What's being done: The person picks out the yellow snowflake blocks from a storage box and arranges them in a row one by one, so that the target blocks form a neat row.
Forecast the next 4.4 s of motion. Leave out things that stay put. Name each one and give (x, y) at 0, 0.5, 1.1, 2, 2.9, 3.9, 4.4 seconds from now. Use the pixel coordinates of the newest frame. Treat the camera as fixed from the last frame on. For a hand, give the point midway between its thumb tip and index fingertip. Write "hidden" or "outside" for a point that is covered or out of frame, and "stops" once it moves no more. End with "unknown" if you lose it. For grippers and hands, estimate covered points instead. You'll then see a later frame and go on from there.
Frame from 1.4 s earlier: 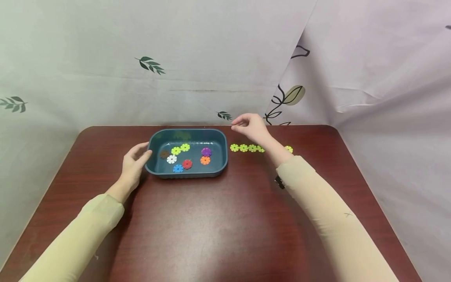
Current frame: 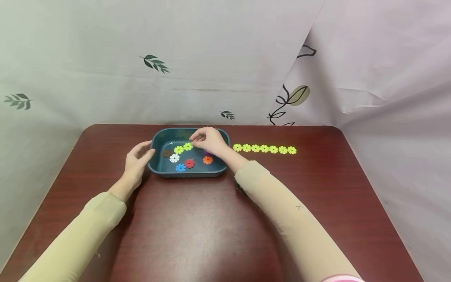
right hand: (186, 142) (175, 145) (172, 148) (172, 152) (173, 153) (175, 147) (180, 141)

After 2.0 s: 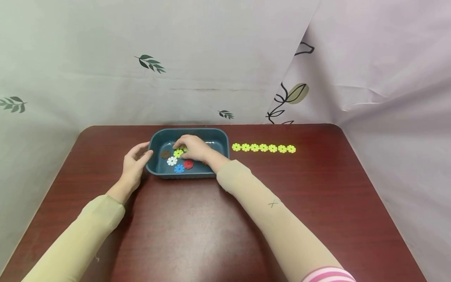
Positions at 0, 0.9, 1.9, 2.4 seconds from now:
yellow snowflake block: (178, 153) (180, 153) (179, 151) (182, 145)
right hand: (170, 153) (171, 154) (172, 148) (178, 142)

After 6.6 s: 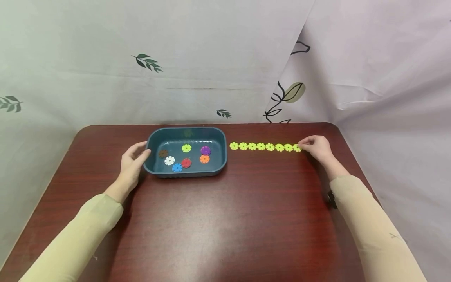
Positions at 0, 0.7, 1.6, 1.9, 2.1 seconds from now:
right hand: (298, 145) (299, 144) (290, 132) (277, 128) (268, 126)

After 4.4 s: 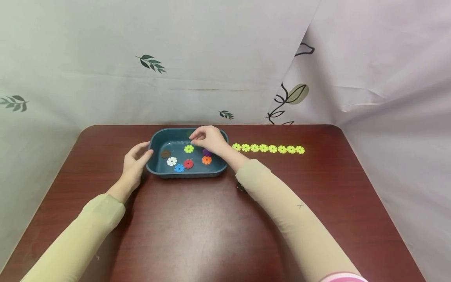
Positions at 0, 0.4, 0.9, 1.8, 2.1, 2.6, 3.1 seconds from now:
right hand: (186, 141) (183, 145) (182, 148) (182, 152) (182, 155) (181, 154) (183, 146)

